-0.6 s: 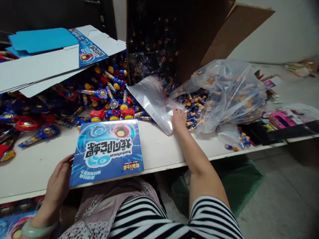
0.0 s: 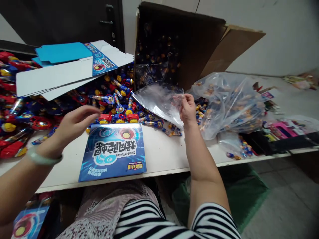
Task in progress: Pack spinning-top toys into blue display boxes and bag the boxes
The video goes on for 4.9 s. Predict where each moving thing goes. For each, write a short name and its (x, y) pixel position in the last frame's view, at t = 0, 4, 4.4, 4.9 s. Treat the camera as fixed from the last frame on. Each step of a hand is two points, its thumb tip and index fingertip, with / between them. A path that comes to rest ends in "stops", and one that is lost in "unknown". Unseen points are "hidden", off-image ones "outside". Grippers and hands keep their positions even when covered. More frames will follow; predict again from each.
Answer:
filled blue display box: (114, 151) (113, 148) (116, 142) (116, 142)
clear plastic bag: (159, 103) (112, 110) (116, 111) (114, 109)
left hand: (100, 115)/(102, 113) (101, 133)/(102, 133) (97, 120)/(98, 122) (94, 116)/(93, 113)
right hand: (182, 95)/(180, 97) (139, 130)/(141, 130) (136, 116)/(137, 116) (140, 114)/(141, 116)

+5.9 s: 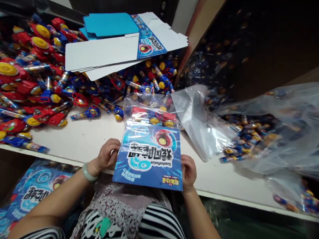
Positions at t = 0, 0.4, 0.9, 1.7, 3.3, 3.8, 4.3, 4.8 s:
filled blue display box: (150, 151) (151, 150) (151, 152) (147, 161) stops
clear plastic bag: (151, 126) (151, 138) (151, 142) (145, 172) (138, 208) (124, 199) (131, 205) (137, 189)
left hand: (116, 148)/(120, 149) (120, 151)/(122, 141) (118, 155)/(120, 157) (104, 189)/(108, 181) (72, 219)/(77, 206) (73, 203)/(80, 191) (66, 206)/(75, 196) (63, 218)/(71, 204)
right hand: (183, 162)/(179, 161) (177, 164)/(181, 155) (176, 164)/(171, 161) (168, 201)/(170, 192) outside/(182, 238) (141, 231)/(138, 220) unknown

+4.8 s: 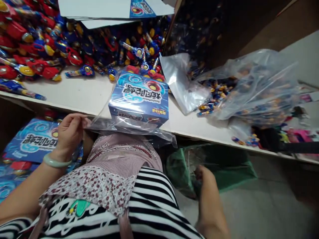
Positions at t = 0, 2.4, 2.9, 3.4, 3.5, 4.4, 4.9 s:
filled blue display box: (140, 98) (143, 90) (131, 85) outside outside outside hidden
clear plastic bag: (136, 114) (144, 93) (133, 86) outside outside outside hidden
blue and white folding display box: (120, 8) (120, 8) (120, 8) (120, 8) (120, 8) (120, 8) outside
left hand: (81, 118)/(84, 117) (116, 98)/(115, 95) (118, 75)/(118, 80) unknown
right hand: (188, 153)/(190, 151) (153, 85)/(149, 94) unknown

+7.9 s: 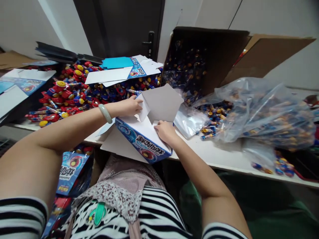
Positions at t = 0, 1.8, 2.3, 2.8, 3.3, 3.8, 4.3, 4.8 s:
blue and white folding display box: (147, 129) (158, 98) (140, 115) (147, 110) (142, 113) (144, 124) (144, 127) (143, 128)
right hand: (158, 127)/(155, 128) (200, 134)/(183, 122) (164, 136)/(166, 128) (165, 120)/(157, 111) (155, 109)/(159, 100) unknown

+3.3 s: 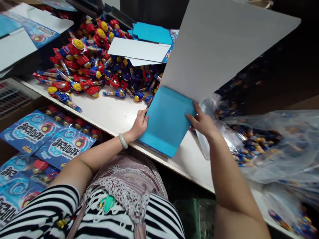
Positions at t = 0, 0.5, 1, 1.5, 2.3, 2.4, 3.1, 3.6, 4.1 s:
blue and white folding display box: (169, 116) (164, 126) (163, 131) stops
red spinning-top toy: hidden hidden hidden hidden (141, 76) (170, 82) (165, 106) (165, 105) (165, 108)
red spinning-top toy: hidden hidden hidden hidden hidden (95, 84) (141, 93) (155, 110) (158, 112)
left hand: (148, 116)/(150, 108) (153, 126)/(154, 119) (132, 106)/(136, 98) (97, 87)/(95, 79) unknown

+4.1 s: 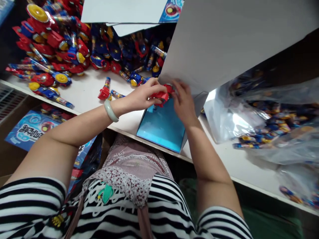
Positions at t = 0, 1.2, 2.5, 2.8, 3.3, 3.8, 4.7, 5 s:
red spinning-top toy: (104, 92) (104, 78) (164, 115) (154, 116) (156, 119) stops
blue spinning-top toy: (118, 95) (118, 95) (121, 93) (120, 87) (207, 89) (190, 93) (181, 98) (181, 98)
blue spinning-top toy: (137, 80) (137, 80) (137, 80) (137, 80) (137, 80) (132, 81) (178, 94) (199, 100)
left hand: (161, 99)/(168, 91) (103, 84)/(102, 87) (112, 97)/(113, 95) (121, 102)/(118, 98) (141, 76)/(138, 66) (135, 83)/(132, 76) (158, 51)/(160, 49) (142, 83)/(147, 75)
right hand: (169, 94)/(168, 80) (126, 112)/(120, 93) (159, 120)/(167, 108) (152, 124)/(152, 110) (194, 94)/(216, 74) (186, 99)/(191, 83) unknown

